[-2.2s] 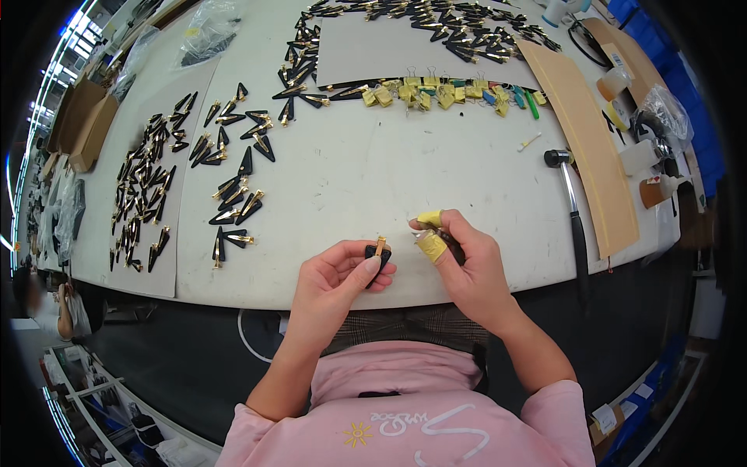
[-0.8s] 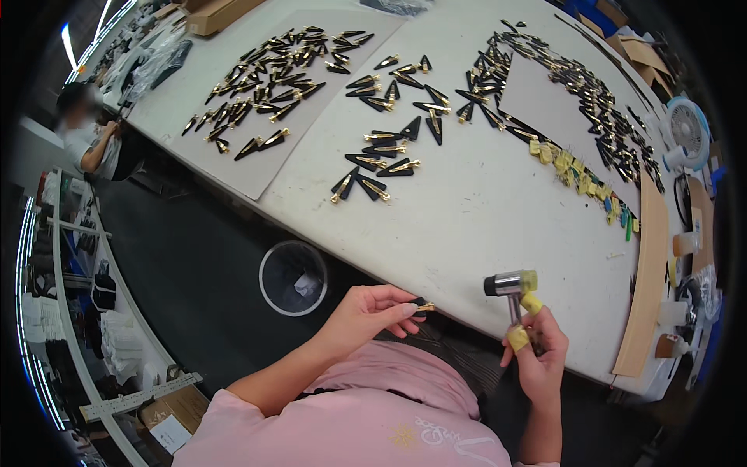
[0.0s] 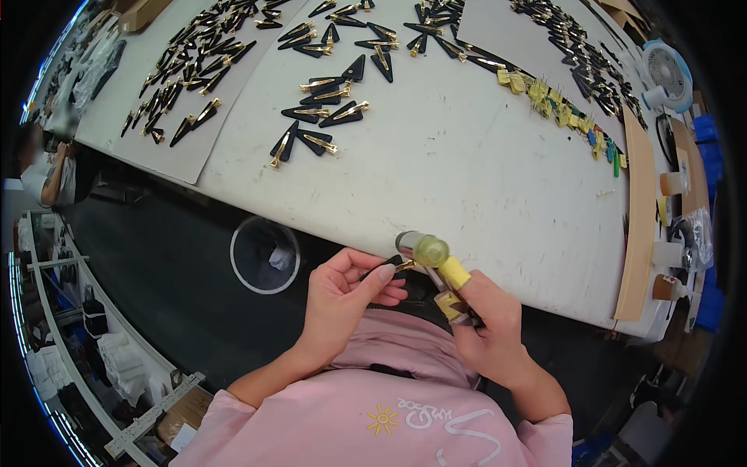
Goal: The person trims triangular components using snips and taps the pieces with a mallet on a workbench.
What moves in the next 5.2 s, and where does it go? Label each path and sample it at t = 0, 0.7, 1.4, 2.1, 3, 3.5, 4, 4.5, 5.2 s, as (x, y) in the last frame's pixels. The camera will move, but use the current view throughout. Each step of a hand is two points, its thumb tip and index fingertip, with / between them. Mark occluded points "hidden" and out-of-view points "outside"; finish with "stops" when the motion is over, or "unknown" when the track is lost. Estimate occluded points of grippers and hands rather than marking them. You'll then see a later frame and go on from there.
black triangular hair clip with gold clasp: (394, 265) (388, 266) (391, 265) (386, 269) (385, 268) (385, 268) (358, 263) (360, 260) (360, 256)
mallet with black handle and yellow tip: (444, 287) (432, 287) (437, 290) (433, 293) (441, 282) (449, 279) (442, 272) (418, 286) (404, 277)
metal thread snips: (462, 316) (453, 316) (455, 316) (453, 318) (457, 307) (462, 299) (452, 296) (428, 306) (417, 303)
right hand: (458, 315)/(447, 285) (460, 313)/(446, 287) (459, 314)/(443, 291) (459, 313)/(447, 297) (460, 311)/(441, 284) (433, 296)/(431, 259) (437, 298)/(438, 265) (434, 306)/(424, 283) (428, 302)/(412, 267)

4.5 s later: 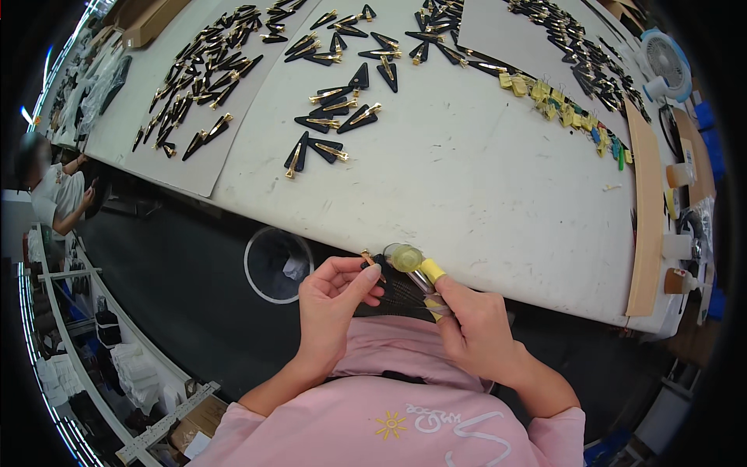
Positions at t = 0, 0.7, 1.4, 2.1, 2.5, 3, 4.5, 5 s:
black triangular hair clip with gold clasp: (372, 266) (372, 262) (377, 262) (390, 265) (443, 284) (459, 307) hidden (411, 285)
mallet with black handle and yellow tip: (428, 288) (418, 281) (432, 278) (477, 260) (496, 273) (487, 297) (510, 289) (474, 301)
metal thread snips: (440, 308) (429, 306) (446, 306) (491, 292) (516, 284) hidden hidden hidden
left hand: (371, 268)/(369, 264) (376, 267)/(371, 263) (376, 264)/(371, 261) (386, 271)/(383, 266) (440, 299)/(438, 266) (449, 313)/(450, 306) (458, 302)/(460, 311) (411, 284)/(428, 289)
right hand: (446, 309)/(435, 286) (439, 304)/(423, 271) (445, 302)/(424, 255) (470, 282)/(465, 261) (470, 289)/(482, 268) (473, 303)/(473, 298) (507, 299)/(497, 277) (488, 321)/(476, 290)

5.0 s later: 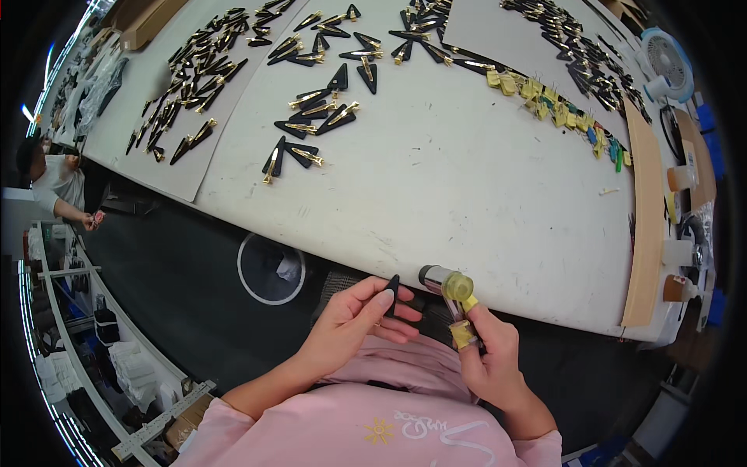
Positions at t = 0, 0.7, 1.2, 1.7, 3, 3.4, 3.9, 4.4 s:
black triangular hair clip with gold clasp: (391, 294) (393, 292) (395, 291) (395, 293) (389, 284) (395, 282) (442, 320) (449, 312)
mallet with black handle and yellow tip: (456, 313) (431, 311) (437, 308) (432, 314) (434, 304) (456, 304) (484, 291) (535, 288)
metal thread snips: hidden hidden hidden hidden hidden hidden (501, 304) (544, 303)
left hand: (390, 293)/(409, 299) (391, 291)/(411, 295) (394, 288)/(414, 292) (390, 291)/(412, 293) (387, 291)/(407, 291) (388, 292)/(404, 296) (441, 330)/(451, 336) (494, 326)/(517, 297)
right hand: (470, 334)/(458, 302) (450, 337)/(439, 308) (457, 330)/(443, 290) (450, 334)/(434, 287) (456, 327)/(441, 285) (456, 323)/(445, 284) (459, 308)/(460, 297) (510, 300)/(508, 295)

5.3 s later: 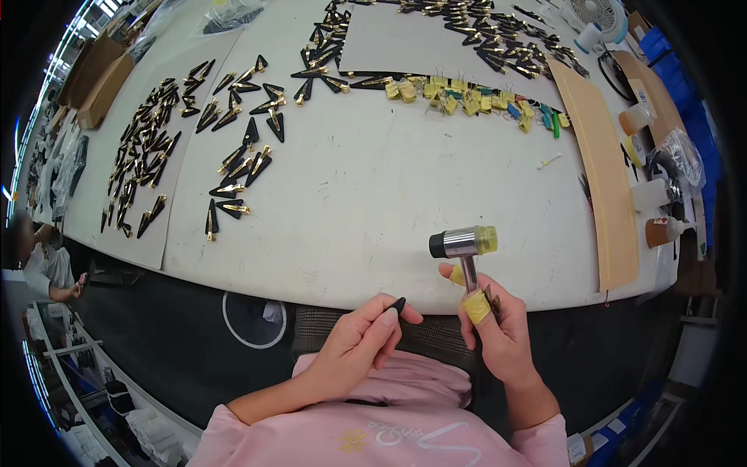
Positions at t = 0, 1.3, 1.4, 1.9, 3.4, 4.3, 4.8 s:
black triangular hair clip with gold clasp: (397, 307) (348, 316) (350, 311) (351, 314) (407, 248) (401, 246) (402, 251)
mallet with black handle and yellow tip: (470, 280) (390, 333) (404, 330) (523, 228) (545, 223) stops
metal thread snips: (490, 301) (404, 360) (418, 359) hidden (466, 254) (462, 252) (451, 257)
left hand: (395, 316)/(414, 323) (348, 319)/(366, 325) (348, 320)/(365, 323) (349, 323)/(367, 328) (408, 262)/(402, 236) (395, 256)/(395, 224) (395, 255)/(401, 226)
right hand: (466, 302)/(450, 292) (409, 346)/(384, 305) (426, 343)/(392, 295) (538, 251)/(528, 221) (422, 251)/(420, 226) (418, 246)/(419, 216) (416, 249)/(417, 233)

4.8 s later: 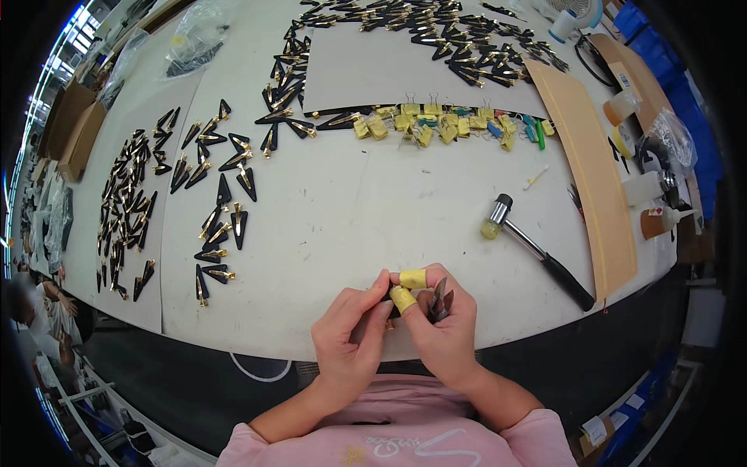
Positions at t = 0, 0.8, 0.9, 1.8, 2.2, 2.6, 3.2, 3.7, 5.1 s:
black triangular hair clip with gold clasp: (390, 301) (393, 300) (391, 297) (385, 293) (389, 291) (388, 292) (386, 290) (389, 292) (382, 284)
metal thread snips: (440, 301) (447, 295) (447, 291) (448, 281) (448, 283) (443, 282) (441, 282) (442, 284) (433, 280)
left hand: (383, 305)/(386, 278) (387, 305)/(387, 287) (387, 306)/(385, 285) (388, 306)/(384, 286) (387, 305)/(383, 269) (387, 304)/(381, 269) (386, 300)/(380, 264) (384, 297)/(382, 270) (379, 290)/(374, 271)
right hand: (404, 297)/(403, 282) (410, 295)/(402, 273) (408, 299)/(400, 273) (409, 290)/(403, 267) (407, 287)/(403, 268) (405, 284)/(401, 266) (403, 290)/(397, 274) (404, 288)/(402, 270) (397, 284)/(390, 263)

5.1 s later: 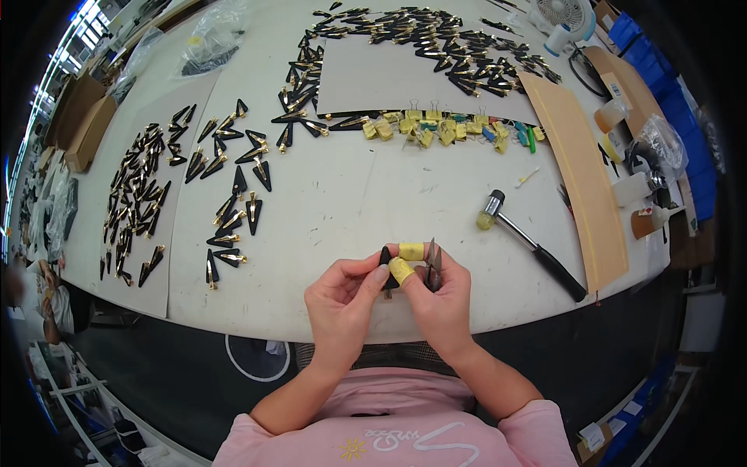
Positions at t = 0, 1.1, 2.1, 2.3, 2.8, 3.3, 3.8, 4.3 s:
metal thread snips: (433, 265) (443, 280) (433, 258) (434, 256) (436, 255) (435, 250) (436, 260) (430, 252)
left hand: (383, 274)/(379, 257) (387, 283)/(381, 260) (369, 263)/(377, 256) (383, 278)/(378, 243) (381, 279)/(380, 256) (386, 283)/(381, 250) stops
right hand: (400, 268)/(394, 249) (412, 286)/(405, 267) (397, 270)/(391, 244) (395, 265)/(391, 246) (397, 259)/(397, 254) (399, 258)/(396, 249) (398, 262)/(399, 259) (397, 262)/(392, 255)

